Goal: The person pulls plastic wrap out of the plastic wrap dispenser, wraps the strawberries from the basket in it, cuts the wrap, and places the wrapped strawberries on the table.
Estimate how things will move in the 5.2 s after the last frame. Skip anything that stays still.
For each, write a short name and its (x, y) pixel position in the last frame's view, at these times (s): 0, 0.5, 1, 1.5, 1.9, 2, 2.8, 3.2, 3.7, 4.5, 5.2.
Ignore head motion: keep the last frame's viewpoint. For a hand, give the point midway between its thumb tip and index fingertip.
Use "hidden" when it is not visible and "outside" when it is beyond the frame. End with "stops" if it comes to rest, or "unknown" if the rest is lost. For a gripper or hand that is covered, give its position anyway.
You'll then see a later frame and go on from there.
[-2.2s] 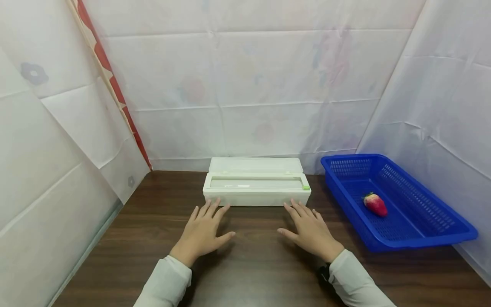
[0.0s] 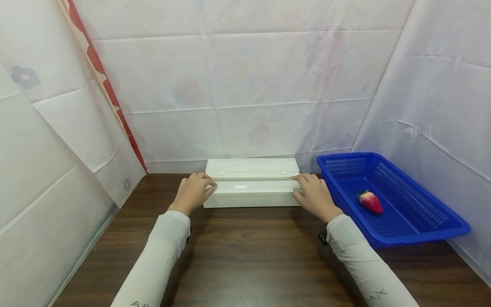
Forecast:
left hand: (209, 189) (208, 188) (206, 188) (206, 187) (207, 186) (207, 187) (208, 186) (207, 185) (208, 182) (206, 179) (205, 176)

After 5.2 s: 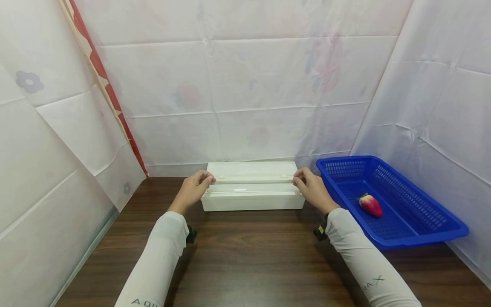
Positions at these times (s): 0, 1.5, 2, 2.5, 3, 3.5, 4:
left hand: (206, 178) (204, 170) (203, 168) (203, 168) (201, 167) stops
right hand: (289, 178) (291, 172) (292, 171) (291, 171) (293, 169) stops

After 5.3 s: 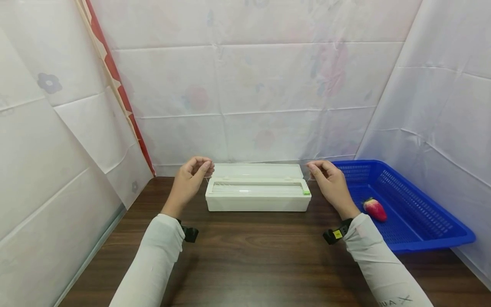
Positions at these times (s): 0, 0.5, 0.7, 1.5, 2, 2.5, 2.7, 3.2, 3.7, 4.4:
left hand: (204, 163) (203, 162) (203, 162) (202, 160) (201, 158) (200, 156) (200, 155) (199, 153) (198, 152) (197, 149)
right hand: (304, 166) (304, 164) (305, 164) (307, 163) (309, 160) (311, 158) (311, 157) (313, 155) (315, 153) (317, 150)

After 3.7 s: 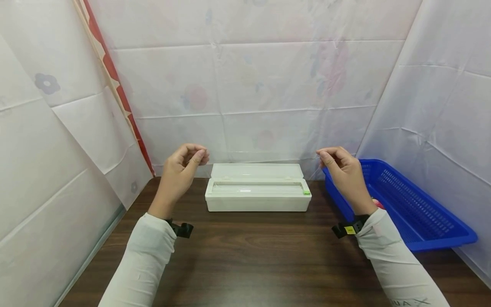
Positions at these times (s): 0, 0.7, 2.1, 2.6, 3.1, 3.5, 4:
left hand: (197, 152) (196, 150) (193, 146) (191, 145) stops
right hand: (315, 153) (316, 150) (319, 145) (320, 143) (322, 141) stops

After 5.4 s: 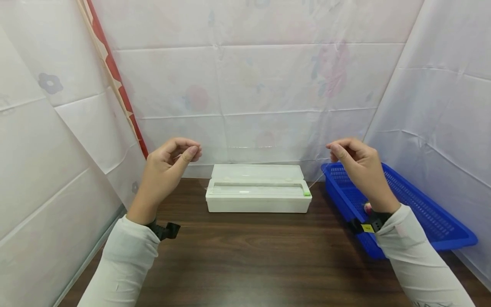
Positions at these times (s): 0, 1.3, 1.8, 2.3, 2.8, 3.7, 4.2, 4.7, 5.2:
clear plastic wrap sheet: (262, 166) (263, 183) (261, 200) (261, 208) (261, 213) (259, 228) (259, 236) (259, 241) (261, 242)
left hand: (190, 148) (195, 167) (201, 181) (204, 196) (204, 205) (205, 233) (202, 249) (203, 260) (204, 261)
right hand: (326, 147) (323, 172) (315, 184) (310, 198) (308, 206) (307, 240) (308, 250) (309, 257) (305, 256)

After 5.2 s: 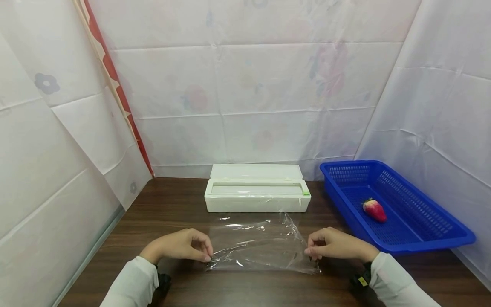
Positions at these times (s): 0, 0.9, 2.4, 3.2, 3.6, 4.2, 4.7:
left hand: (202, 261) (206, 245) (207, 222) (202, 221) (199, 220) (193, 218) (189, 216)
right hand: (304, 256) (303, 253) (306, 224) (334, 204) (345, 198) (354, 192) (357, 196)

